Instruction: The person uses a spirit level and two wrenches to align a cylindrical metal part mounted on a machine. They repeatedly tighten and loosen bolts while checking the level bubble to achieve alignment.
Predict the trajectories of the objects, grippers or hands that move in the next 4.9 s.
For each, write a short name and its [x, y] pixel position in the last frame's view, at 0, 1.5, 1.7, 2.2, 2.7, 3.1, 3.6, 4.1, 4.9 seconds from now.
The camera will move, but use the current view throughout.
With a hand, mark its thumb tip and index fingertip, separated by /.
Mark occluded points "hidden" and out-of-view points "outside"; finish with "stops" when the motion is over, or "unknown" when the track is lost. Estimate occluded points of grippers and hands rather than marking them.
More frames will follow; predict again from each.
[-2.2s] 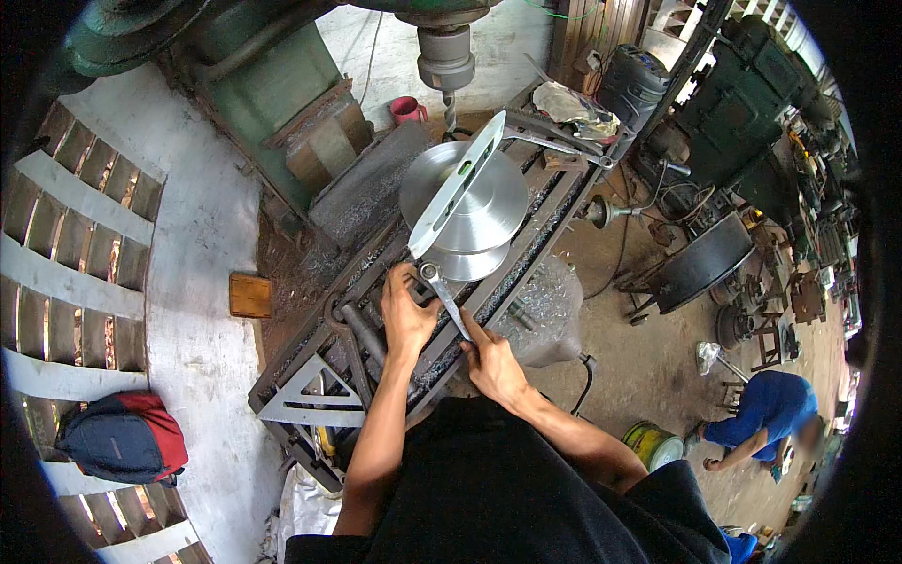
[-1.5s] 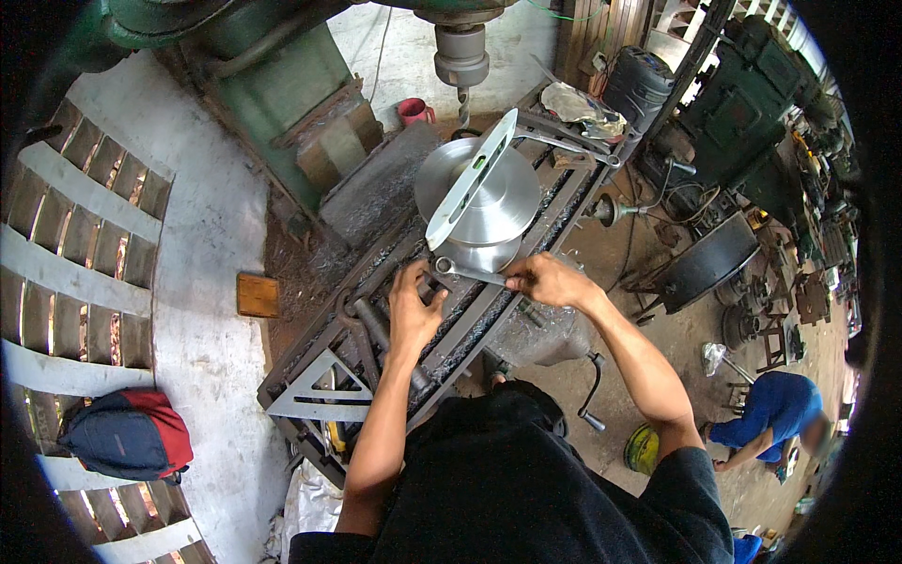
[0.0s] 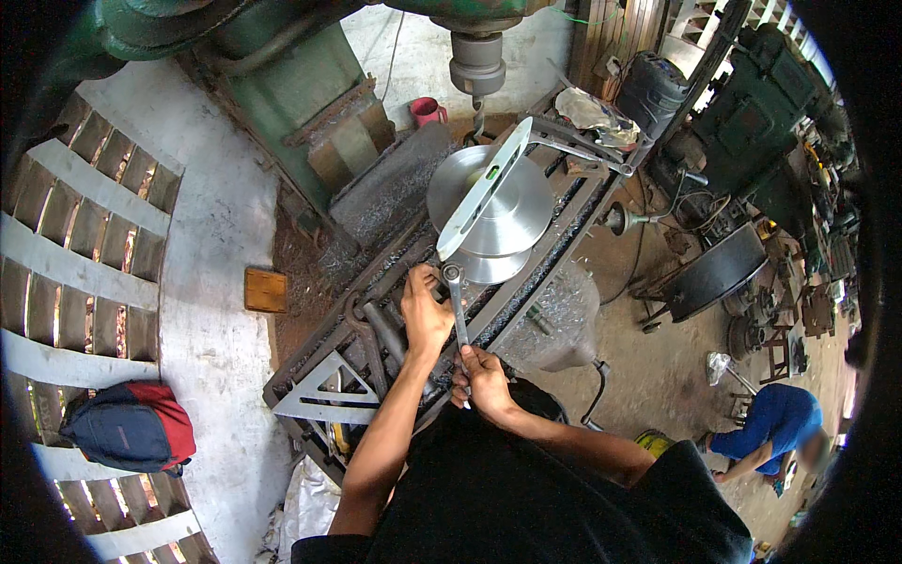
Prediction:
smaller silver combination wrench: [461, 327] [503, 294] [502, 295] [499, 295] [473, 319] [472, 323] [495, 299] [494, 269] [495, 271]
left hand: [462, 300]/[432, 270] [442, 283]/[440, 274] [439, 283]/[435, 274] stops
right hand: [464, 344]/[458, 364] [517, 295]/[537, 315] [513, 300]/[530, 319] [508, 300]/[528, 320] [487, 333]/[486, 353] [481, 339]/[481, 360] [507, 307]/[524, 329] [524, 279]/[532, 274] [504, 282]/[535, 274]

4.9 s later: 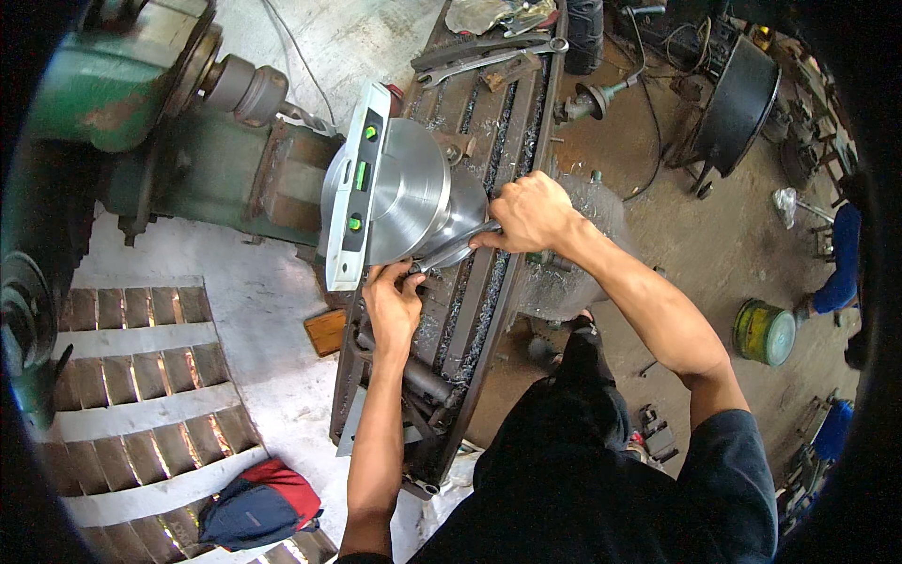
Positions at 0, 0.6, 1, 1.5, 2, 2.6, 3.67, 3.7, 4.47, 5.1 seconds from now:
smaller silver combination wrench: [464, 241] [457, 247] [460, 251] [461, 251] [466, 253] [504, 372] [464, 344] [463, 344] [472, 345] [470, 342]
larger silver combination wrench: [492, 58] [492, 58] [492, 58] [492, 58] [492, 58] [492, 58] [492, 58] [492, 58] [492, 58] [509, 46]
left hand: [417, 278]/[407, 262] [408, 278]/[404, 265] [412, 274]/[409, 260] [417, 285]/[404, 268] [426, 304]/[404, 280] [478, 390]/[455, 378] [416, 338]/[417, 334] [416, 341]/[415, 336] [428, 337]/[421, 342] [427, 335]/[417, 339]
right hand: [477, 249]/[514, 219] [471, 253]/[508, 220] [478, 258]/[515, 236] [476, 265]/[517, 241] [488, 261]/[514, 249] [534, 378]/[544, 361] [692, 261]/[677, 248] [694, 230]/[678, 218] [541, 47]/[512, 38] [543, 40]/[554, 36]

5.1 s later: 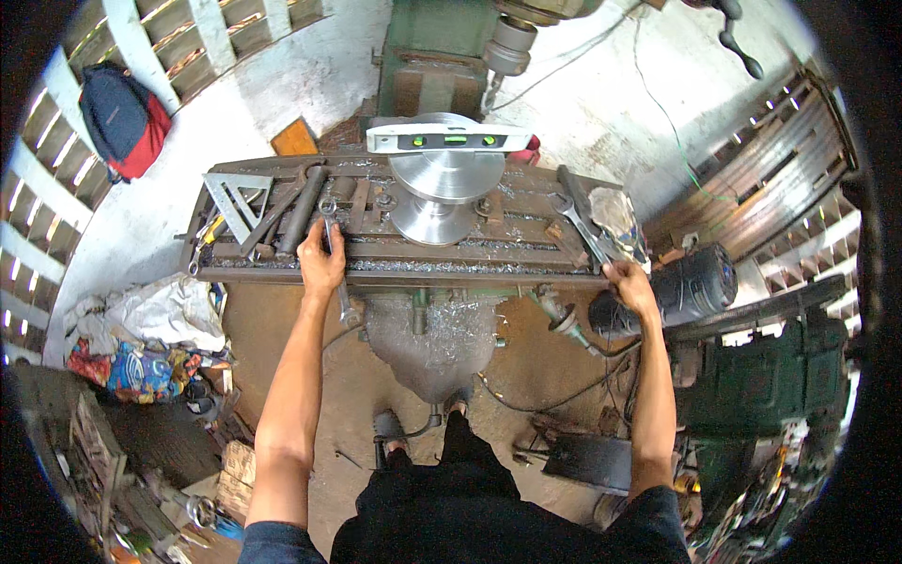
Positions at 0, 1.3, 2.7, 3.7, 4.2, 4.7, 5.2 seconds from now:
larger silver combination wrench: [591, 240] [527, 243] [528, 260] [542, 232] [537, 219] [541, 223] [604, 191]
left hand: [335, 224]/[328, 218] [326, 235]/[319, 228] [334, 236]/[326, 229] [334, 238]/[326, 231] [331, 241]/[323, 232] stops
right hand: [605, 268]/[612, 278] [549, 279]/[543, 263] [547, 303]/[542, 281] [576, 256]/[564, 243] [570, 236]/[555, 217] [571, 248]/[580, 236] [626, 228]/[637, 215]

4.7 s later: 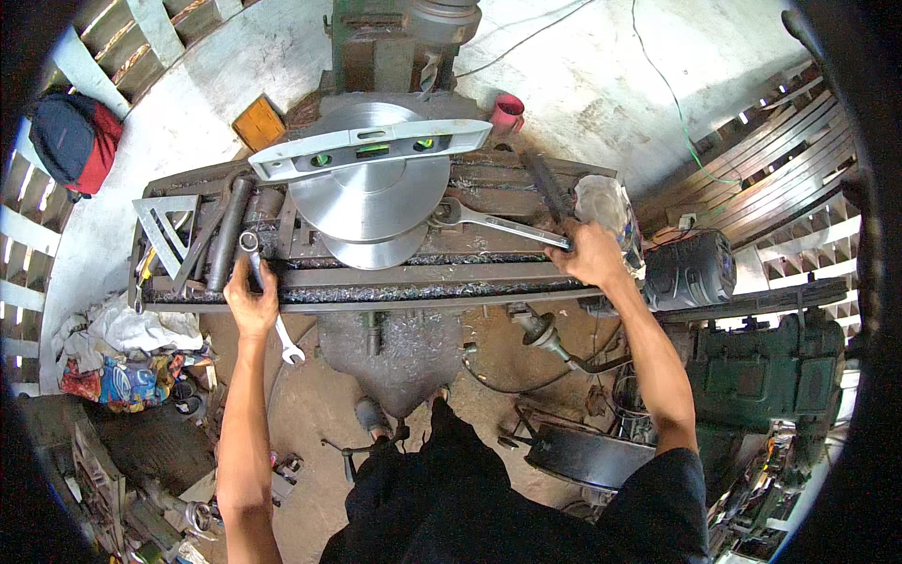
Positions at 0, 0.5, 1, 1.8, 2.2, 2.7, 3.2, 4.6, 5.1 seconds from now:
larger silver combination wrench: [513, 227] [594, 187] [578, 198] [514, 235] [507, 243] [503, 252] [472, 277] stops
right hand: [550, 254]/[563, 237] [620, 230]/[634, 213] [604, 228]/[612, 214] [550, 259]/[537, 239] [540, 269]/[528, 245] [537, 288]/[527, 260] [480, 330]/[490, 290] [481, 333]/[475, 307] [483, 336]/[473, 317]

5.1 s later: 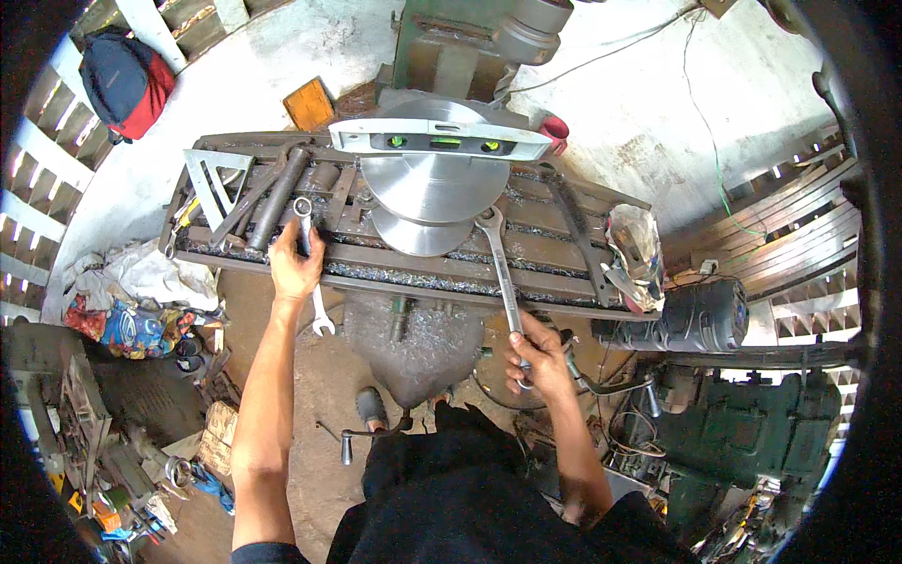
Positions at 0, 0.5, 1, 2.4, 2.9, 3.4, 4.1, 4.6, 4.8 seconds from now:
larger silver combination wrench: [506, 286] [508, 286] [556, 253] [557, 233] [552, 233] stops
dark long-handled wire brush: [578, 230] [578, 230] [578, 230] [578, 230] [577, 212] [573, 176] [579, 184] stops
right hand: [507, 337]/[500, 317] [512, 330]/[504, 325] [576, 306]/[564, 285] [593, 248]/[596, 235] [576, 203]/[588, 187] [574, 192]/[573, 172] [589, 206]/[593, 194] [583, 256]/[587, 239] [584, 251]/[587, 236]

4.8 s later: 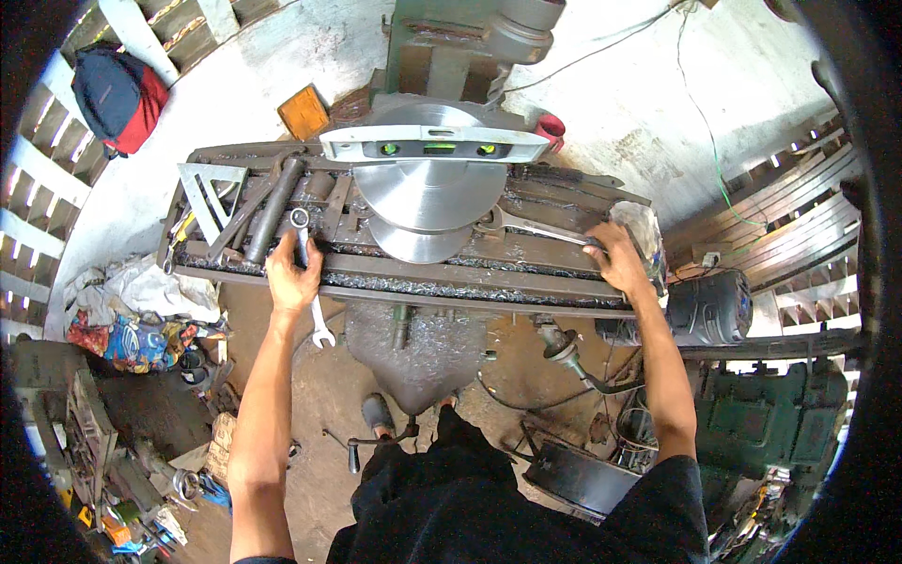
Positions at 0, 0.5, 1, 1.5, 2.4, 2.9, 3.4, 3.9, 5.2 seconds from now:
larger silver combination wrench: [547, 231] [545, 230] [550, 224] [545, 231] [545, 232] [543, 247] [533, 263] [519, 278] [538, 222]
left hand: [310, 243]/[302, 249] [310, 244]/[304, 244] [309, 244]/[302, 242] [308, 245]/[300, 244] [311, 242]/[304, 234] [317, 237]/[308, 235] [323, 237]/[313, 232] [324, 237]/[315, 233] [302, 240]/[296, 239]
right hand: [585, 251]/[587, 235] [589, 251]/[576, 231] [592, 240]/[579, 221] [584, 251]/[572, 230] [588, 249]/[578, 228] [583, 277]/[577, 254] [564, 303]/[567, 281] [537, 327]/[545, 311] [581, 237]/[571, 216]

